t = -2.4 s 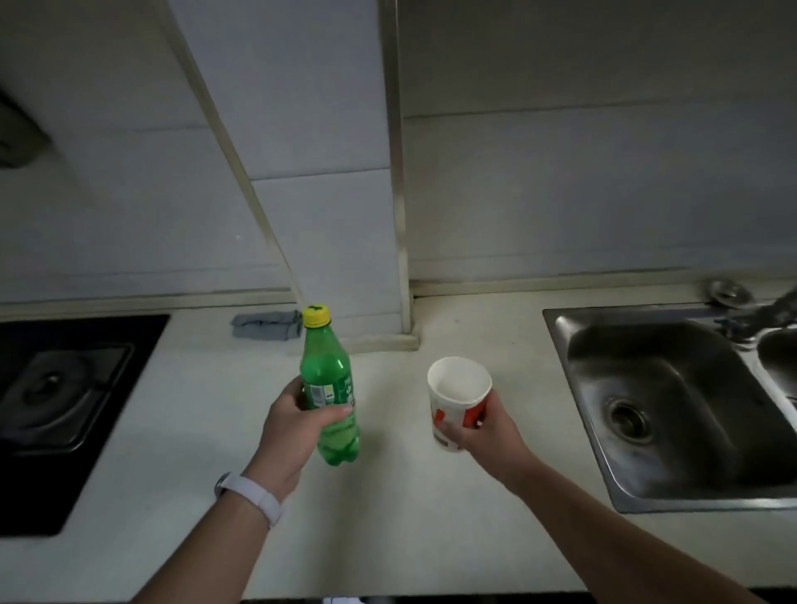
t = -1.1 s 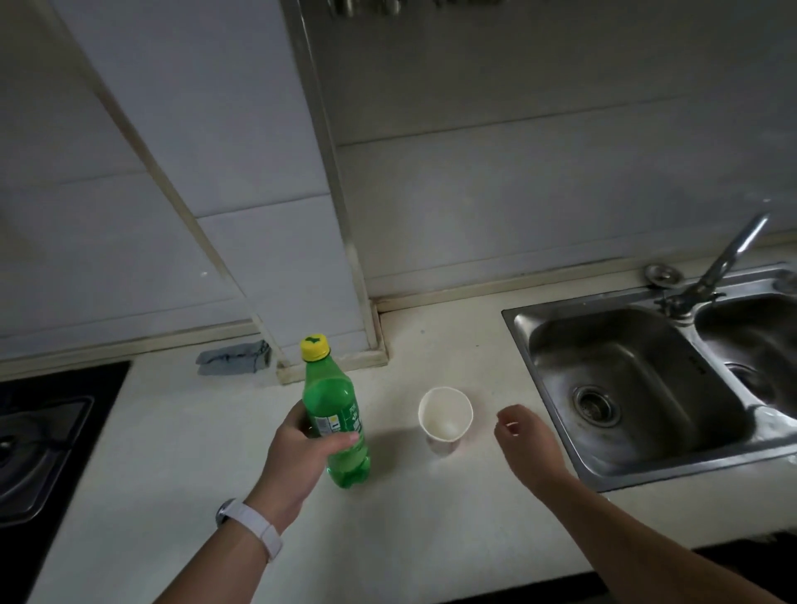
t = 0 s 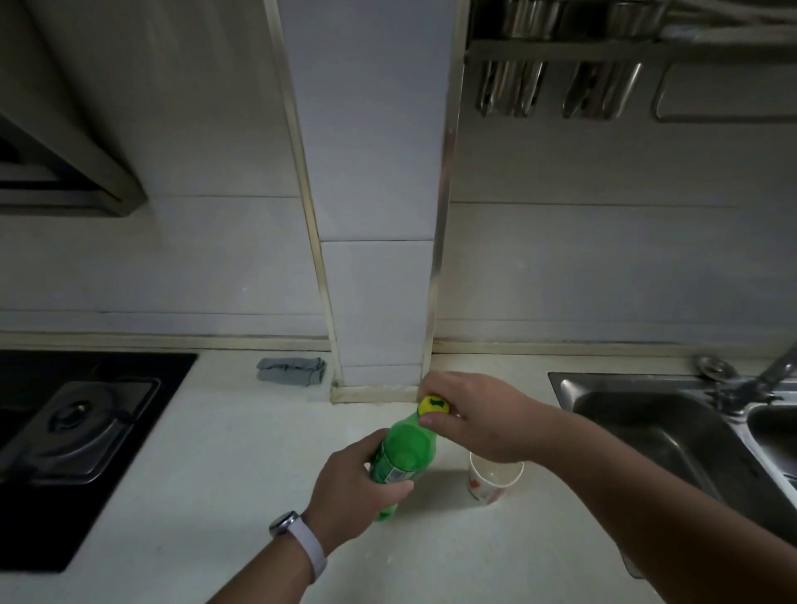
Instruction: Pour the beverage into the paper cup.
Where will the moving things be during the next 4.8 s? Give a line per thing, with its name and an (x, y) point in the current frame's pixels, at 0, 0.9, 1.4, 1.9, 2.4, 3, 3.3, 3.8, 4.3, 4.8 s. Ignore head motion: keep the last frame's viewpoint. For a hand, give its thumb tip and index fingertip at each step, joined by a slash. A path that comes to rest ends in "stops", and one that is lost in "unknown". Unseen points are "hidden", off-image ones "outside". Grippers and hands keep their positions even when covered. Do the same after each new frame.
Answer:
green soda bottle: (401, 458) (417, 460) (404, 465) (394, 473) (397, 483) (393, 496) (393, 495) (382, 484) (376, 481) (402, 469)
yellow bottle cap: (433, 406) (454, 404) (444, 406) (433, 411) (441, 420) (435, 432) (441, 437) (436, 431) (438, 430) (514, 441)
left hand: (414, 487)/(408, 443) (423, 491)/(419, 454) (410, 495)/(410, 454) (398, 506)/(406, 459) (402, 518)/(409, 470) (396, 533)/(405, 482) (395, 530)/(402, 479) (385, 518)/(395, 466) (371, 512)/(390, 461) (400, 499)/(408, 465)
right hand: (419, 416)/(423, 406) (434, 410)/(451, 401) (429, 417)/(431, 409) (421, 423)/(434, 406) (416, 426)/(438, 422) (431, 446)/(422, 423) (432, 446)/(429, 428) (420, 441)/(429, 419) (426, 443)/(428, 423) (502, 455)/(507, 432)

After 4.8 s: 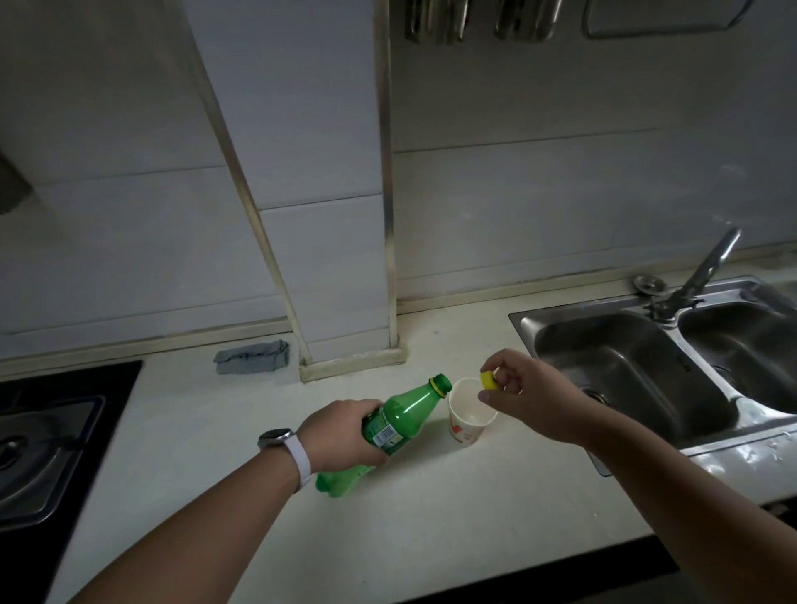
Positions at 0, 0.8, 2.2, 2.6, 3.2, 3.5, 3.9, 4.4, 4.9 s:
green soda bottle: (386, 430) (407, 419) (406, 402) (401, 401) (401, 401) (412, 403) (436, 398) (447, 403) (452, 408)
yellow bottle cap: (489, 380) (526, 390) (533, 406) (532, 409) (533, 412) (532, 408) (523, 367) (508, 353) (512, 359)
left hand: (388, 458)/(391, 425) (408, 441)/(402, 417) (398, 418)/(395, 394) (393, 420)/(391, 394) (395, 421)/(391, 393) (410, 424)/(404, 399) (444, 425)/(439, 394) (457, 432)/(457, 384) (460, 440)/(458, 392)
right hand: (481, 395)/(482, 373) (518, 399)/(520, 384) (525, 414)/(527, 399) (523, 419)/(526, 404) (525, 422)/(527, 407) (524, 416)/(526, 402) (519, 376)/(514, 359) (509, 364)/(488, 342) (517, 379)/(492, 338)

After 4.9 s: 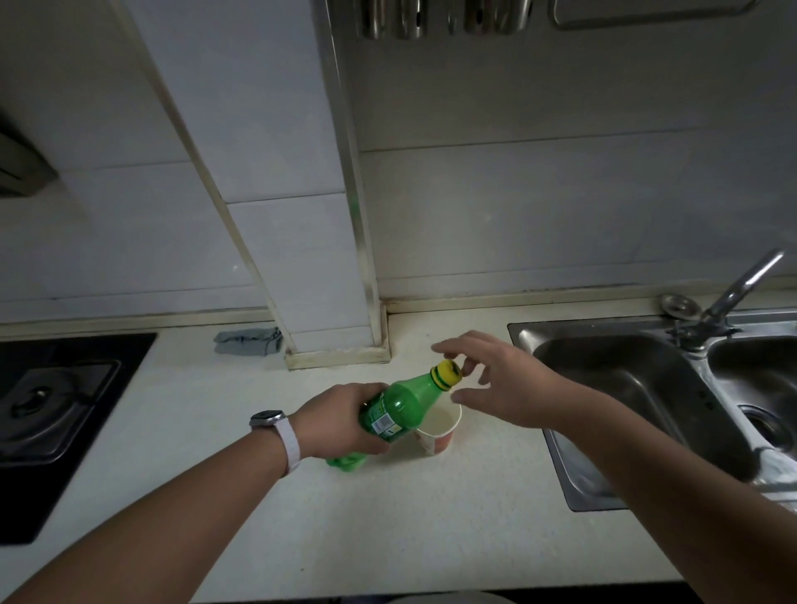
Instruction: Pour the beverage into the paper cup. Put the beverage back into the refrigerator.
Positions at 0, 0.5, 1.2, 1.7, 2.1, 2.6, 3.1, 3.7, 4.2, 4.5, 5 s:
green soda bottle: (390, 415) (390, 417) (390, 414) (388, 415) (393, 412) (405, 416) (424, 410) (372, 363) (139, 407) outside outside
yellow bottle cap: (447, 372) (451, 380) (452, 376) (441, 369) (446, 369) (457, 373) (479, 366) (336, 279) (53, 311) outside outside
left hand: (390, 448)/(402, 399) (388, 448)/(402, 402) (388, 445)/(403, 401) (388, 443)/(399, 399) (394, 441)/(405, 398) (404, 446)/(415, 402) (432, 438)/(437, 393) (394, 391)/(381, 359) (158, 439)/(144, 401) outside outside
right hand: (448, 395)/(431, 348) (452, 389)/(436, 368) (440, 384)/(438, 354) (424, 365)/(455, 378) (443, 376)/(434, 359) (446, 377)/(454, 376) (474, 367)/(467, 352) (412, 379)/(403, 371) (191, 436)/(193, 439) outside outside

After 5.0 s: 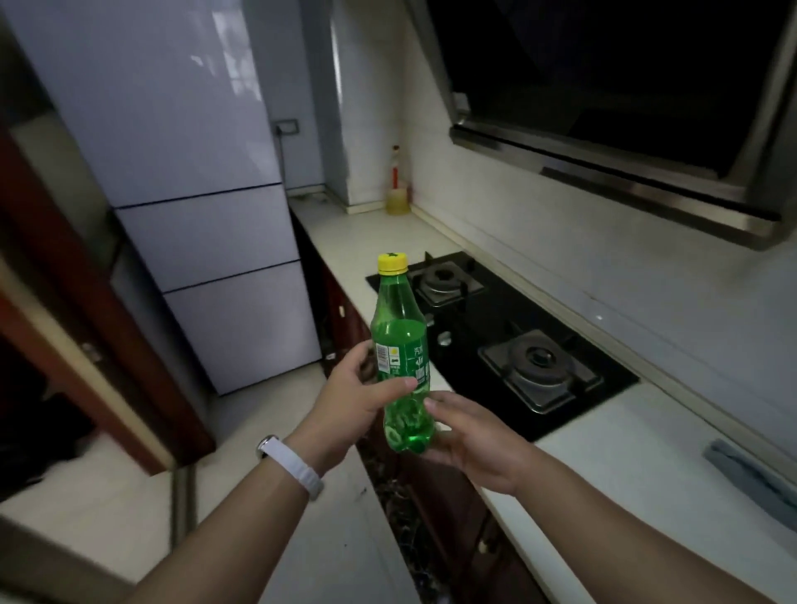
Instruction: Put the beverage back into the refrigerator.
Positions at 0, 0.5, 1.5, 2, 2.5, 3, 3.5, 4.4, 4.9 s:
green soda bottle: (402, 356) (266, 325) (224, 209) (170, 181) (125, 167) (89, 142) (71, 145) (58, 137) (50, 152)
yellow bottle cap: (392, 263) (241, 246) (198, 155) (147, 135) (99, 120) (59, 95) (32, 100) (21, 89) (12, 100)
upper refrigerator door: (162, 81) (162, 81) (162, 81) (162, 81) (162, 81) (162, 81) (163, 54) (158, 79) (172, 75)
left hand: (417, 385)/(402, 348) (276, 342)/(267, 317) (234, 209)/(226, 202) (173, 183)/(170, 177) (132, 172)/(126, 163) (105, 147)/(89, 142) (86, 153)/(69, 144) (77, 146)/(56, 137) (68, 163)/(51, 151)
right hand: (423, 402)/(408, 403) (291, 359)/(282, 365) (248, 235)/(240, 237) (190, 202)/(185, 205) (146, 187)/(144, 193) (114, 168)/(112, 175) (103, 156)/(97, 150) (104, 172)/(111, 173) (119, 179)/(121, 176)

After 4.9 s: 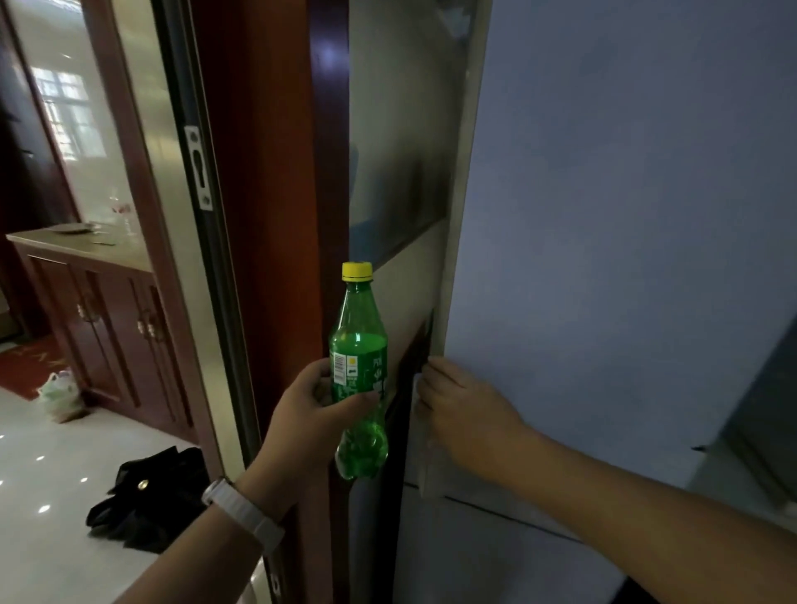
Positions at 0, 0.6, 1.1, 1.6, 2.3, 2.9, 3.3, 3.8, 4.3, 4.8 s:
green soda bottle: (359, 372) (448, 523) outside outside outside outside outside (624, 347) (581, 277) (595, 244)
yellow bottle cap: (357, 271) (459, 395) outside hidden outside outside outside (662, 235) (605, 189) (620, 176)
upper refrigerator door: (610, 237) (693, 232) (767, 287) outside outside outside stops
left hand: (374, 404)/(361, 369) (464, 559)/(447, 502) outside outside outside outside outside (640, 378)/(618, 342) (591, 296)/(586, 277) (602, 260)/(596, 243)
right hand: (436, 414)/(442, 407) (555, 584)/(548, 563) outside outside outside outside outside (609, 413)/(607, 397) (568, 334)/(577, 325) (577, 288)/(584, 281)

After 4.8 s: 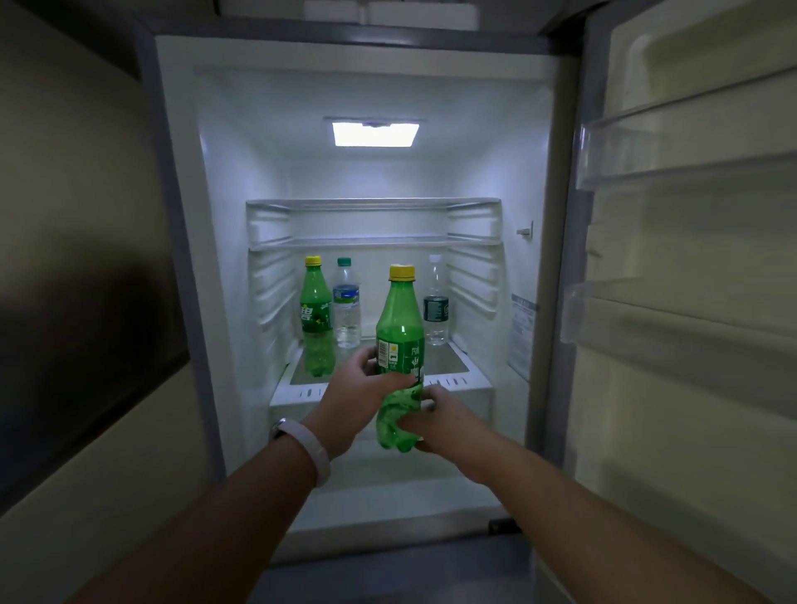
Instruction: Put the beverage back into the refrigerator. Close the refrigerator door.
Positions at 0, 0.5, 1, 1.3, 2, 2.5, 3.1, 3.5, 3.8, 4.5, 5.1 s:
green soda bottle: (400, 359) (395, 320) (398, 314) stops
yellow bottle cap: (402, 273) (397, 255) (398, 260) stops
upper refrigerator door: (704, 318) (704, 318) (704, 318) (704, 318) (704, 318) (704, 318) (704, 318) (704, 318) (704, 318) (704, 318) (662, 360)
left hand: (411, 380)/(401, 354) (403, 337)/(395, 320) (405, 330)/(396, 315) (406, 331)/(398, 316) (383, 346)/(374, 330) (347, 432)/(339, 404) (304, 570)/(301, 519) outside outside unknown
right hand: (394, 421)/(403, 403) (388, 364)/(396, 355) (398, 357)/(401, 347) (392, 356)/(400, 347) (404, 358)/(413, 350) (401, 414)/(409, 392) (413, 509)/(419, 467) outside outside unknown

